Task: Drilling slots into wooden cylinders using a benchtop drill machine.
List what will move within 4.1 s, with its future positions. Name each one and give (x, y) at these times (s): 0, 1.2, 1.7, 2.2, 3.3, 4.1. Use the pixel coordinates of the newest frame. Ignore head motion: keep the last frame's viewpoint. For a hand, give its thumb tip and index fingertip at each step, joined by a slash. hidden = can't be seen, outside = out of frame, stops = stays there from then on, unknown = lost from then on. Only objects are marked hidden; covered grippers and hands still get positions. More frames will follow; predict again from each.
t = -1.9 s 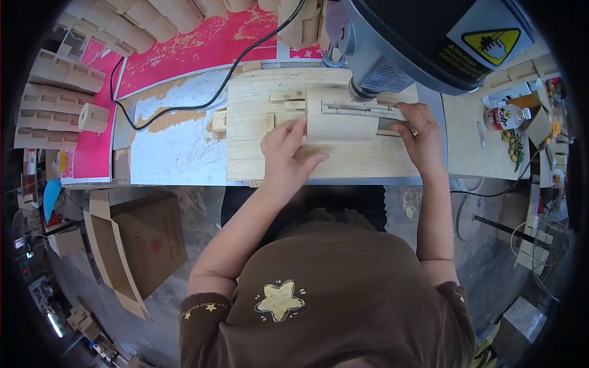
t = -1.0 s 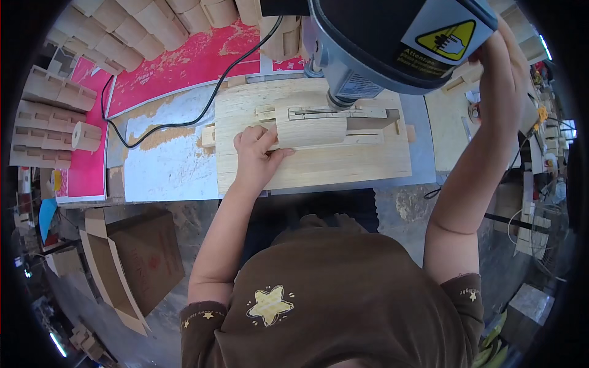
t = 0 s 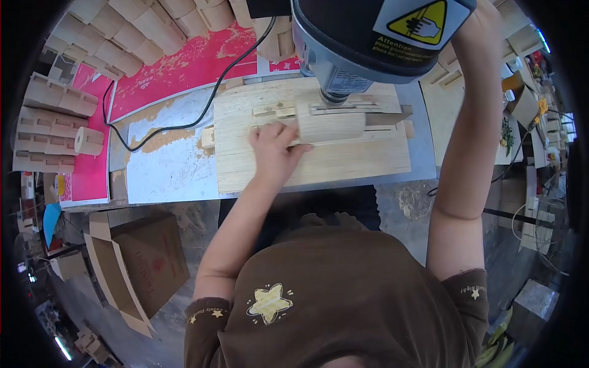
slotted wooden cylinder: (330, 118) (332, 118) (309, 130) (233, 170) (331, 142) (311, 119)
wooden sliding jig: (372, 115) (374, 116) (355, 125) (343, 159) (367, 137) (352, 117)
left hand: (305, 148)/(299, 129) (316, 148)/(306, 124) (291, 156)/(279, 140) (212, 172)/(213, 178) (312, 180)/(294, 146) (289, 153)/(282, 126)
right hand: outside outside (375, 130)/(381, 113) (373, 152)/(378, 135) (377, 142)/(381, 122) (477, 5)/outside

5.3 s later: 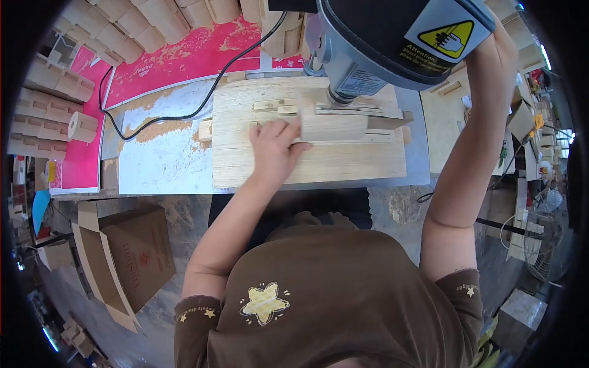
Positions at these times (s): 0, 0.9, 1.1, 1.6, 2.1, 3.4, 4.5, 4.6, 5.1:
slotted wooden cylinder: (334, 118) (334, 120) (335, 118) (331, 119) (206, 151) (63, 118) (64, 123) stops
slotted wooden cylinder: hidden hidden hidden hidden hidden outside outside outside (212, 106)
wooden sliding jig: (374, 118) (372, 118) (372, 118) (372, 118) (342, 147) (337, 149) (327, 149) stops
drill feed lever with red knob: hidden (409, 108) (460, 77) hidden hidden hidden hidden hidden hidden
left hand: (303, 148)/(299, 120) (308, 146)/(302, 124) (308, 148)/(302, 122) (306, 148)/(298, 125) (188, 154)/(185, 151) (64, 115)/(56, 117) outside outside/(130, 0) (187, 109)/(185, 93)
right hand: (473, 14)/(460, 12) (402, 133)/(395, 125) (478, 64)/(462, 54) (391, 107)/(397, 92) (388, 147)/(389, 133) (388, 160)/(395, 147) (371, 161)/(382, 150) (371, 163)/(382, 149) (374, 153)/(381, 137)

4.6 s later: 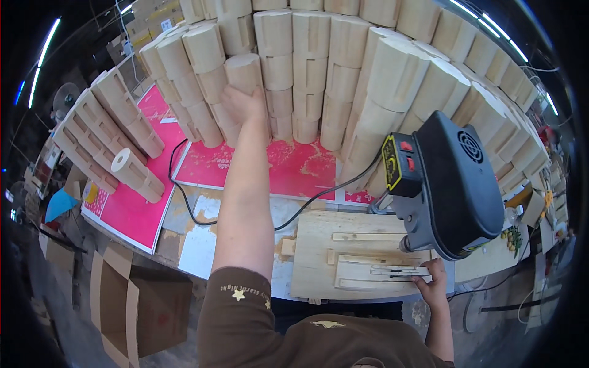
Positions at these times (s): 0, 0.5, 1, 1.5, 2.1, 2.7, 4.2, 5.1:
slotted wooden cylinder: (244, 76) (300, 225) (336, 276) (372, 270) (374, 244) (365, 244) (382, 244) (386, 244)
wooden sliding jig: (387, 273) (386, 270) (397, 273) (409, 271) (408, 249) (408, 252) (425, 252) (425, 252)
left hand: (261, 87)/(232, 85) (291, 229)/(286, 212) (339, 278)/(333, 258) (364, 274)/(351, 244) (360, 278)/(352, 252) (348, 267)/(347, 251) (363, 266)/(364, 250) (369, 269)/(364, 246)
right hand: (411, 280)/(421, 270) (415, 273)/(422, 261) (416, 268)/(421, 256) (413, 271)/(419, 258) (414, 250)/(419, 236) (504, 174)/(504, 156) (487, 214)/(481, 216) (490, 162)/(479, 163)

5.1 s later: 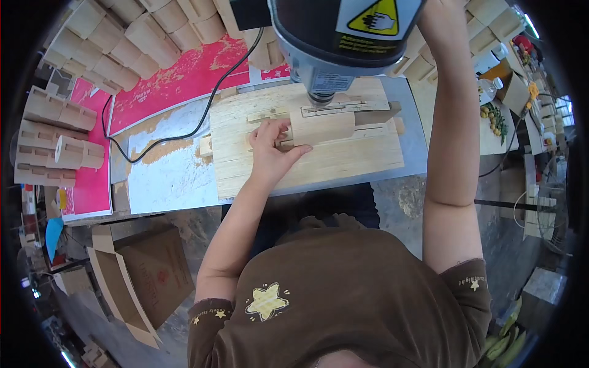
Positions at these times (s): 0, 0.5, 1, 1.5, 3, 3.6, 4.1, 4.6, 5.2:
slotted wooden cylinder: (322, 120) (320, 120) (236, 162) (274, 168) (299, 124) (298, 123) (298, 124) (300, 123) (319, 118)
wooden sliding jig: (362, 112) (356, 116) (342, 158) (341, 155) (336, 116) (336, 117) (336, 117) (339, 116) (359, 112)
drill feed lever with red knob: hidden hidden hidden hidden hidden hidden (396, 89) (417, 62) (395, 75)
left hand: (305, 151)/(289, 126) (308, 149)/(271, 108) (225, 172)/(189, 150) (253, 154)/(233, 148) (280, 157)/(267, 136) (276, 156)/(267, 135) (275, 156)/(266, 136) (277, 155)/(270, 135) (294, 149)/(288, 129)
right hand: outside (367, 118)/(370, 102) (379, 152)/(381, 135) (374, 148)/(376, 131) (350, 121)/(351, 98) outside (391, 118)/(390, 109) (427, 52)/(415, 45) (409, 89)/(405, 85)

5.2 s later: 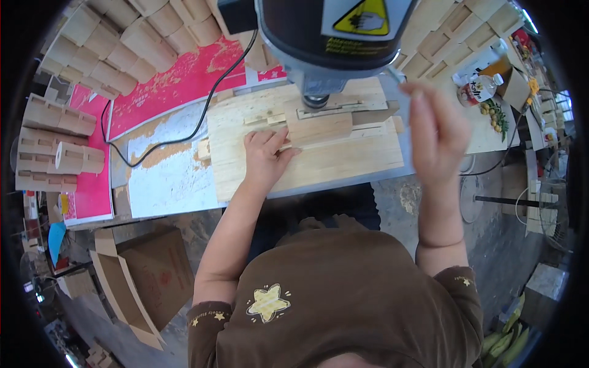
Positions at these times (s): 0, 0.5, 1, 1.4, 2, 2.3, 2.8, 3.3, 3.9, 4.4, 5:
slotted wooden cylinder: (319, 121) (312, 131) (311, 127) (291, 140) (261, 166) (307, 150) (312, 121) (295, 127) (297, 126) (296, 127) (320, 124)
wooden sliding jig: (359, 112) (359, 112) (359, 112) (335, 127) (329, 145) (349, 139) (356, 113) (336, 119) (360, 116) stops
drill feed lever with red knob: (397, 76) (355, 94) (343, 28) (378, 10) hidden hidden hidden hidden (426, 80) (394, 95) (392, 96)
left hand: (295, 152)/(288, 131) (287, 157)/(282, 142) (296, 151)/(287, 134) (273, 165)/(264, 151) (239, 155)/(243, 166) (269, 151)/(269, 151) (296, 164)/(281, 135) (280, 160)/(269, 135) (278, 159)/(267, 136) (279, 159)/(269, 135) (300, 155)/(291, 131)
right hand: (411, 93)/(407, 88) (371, 127)/(374, 115) (380, 11)/(376, 4) (355, 133)/(360, 114) (351, 143)/(354, 125) (356, 142)/(357, 118) (362, 126)/(376, 96) (404, 75)/(406, 47) (431, 82)/(414, 73) (382, 125)/(377, 112) (458, 20)/(439, 19)

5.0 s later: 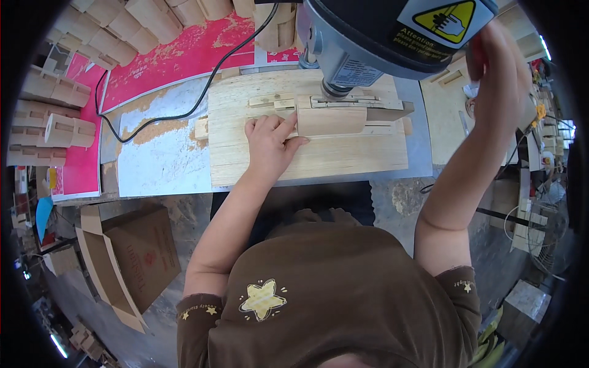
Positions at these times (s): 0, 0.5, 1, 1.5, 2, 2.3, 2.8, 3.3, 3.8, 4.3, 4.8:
slotted wooden cylinder: (331, 112) (333, 112) (335, 111) (295, 126) (135, 154) (139, 146) (40, 126) (45, 120) (39, 125) stops
slotted wooden cylinder: hidden hidden hidden hidden hidden (147, 4) (147, 4) (147, 4) (147, 4) (143, 10) (204, 128)
wooden sliding jig: (373, 110) (373, 110) (373, 110) (355, 129) (332, 157) (338, 155) (339, 158) (341, 162) (339, 160) (333, 163) (347, 149)
left hand: (304, 142)/(298, 116) (303, 142)/(299, 116) (318, 141)/(305, 116) (271, 146)/(261, 125) (144, 159)/(126, 148) (158, 155)/(132, 156) (52, 120)/(41, 137) (48, 120)/(39, 138) (132, 30)/(112, 39) (161, 11)/(135, 22) (189, 121)/(190, 104)
right hand: (494, 38)/(475, 31) (393, 120)/(385, 111) outside (388, 137)/(389, 122) (381, 159)/(381, 144) (385, 160)/(385, 145) (389, 168)/(390, 153) (387, 174)/(391, 162) (383, 177)/(387, 161) (375, 176)/(381, 160) (392, 157)/(392, 138)

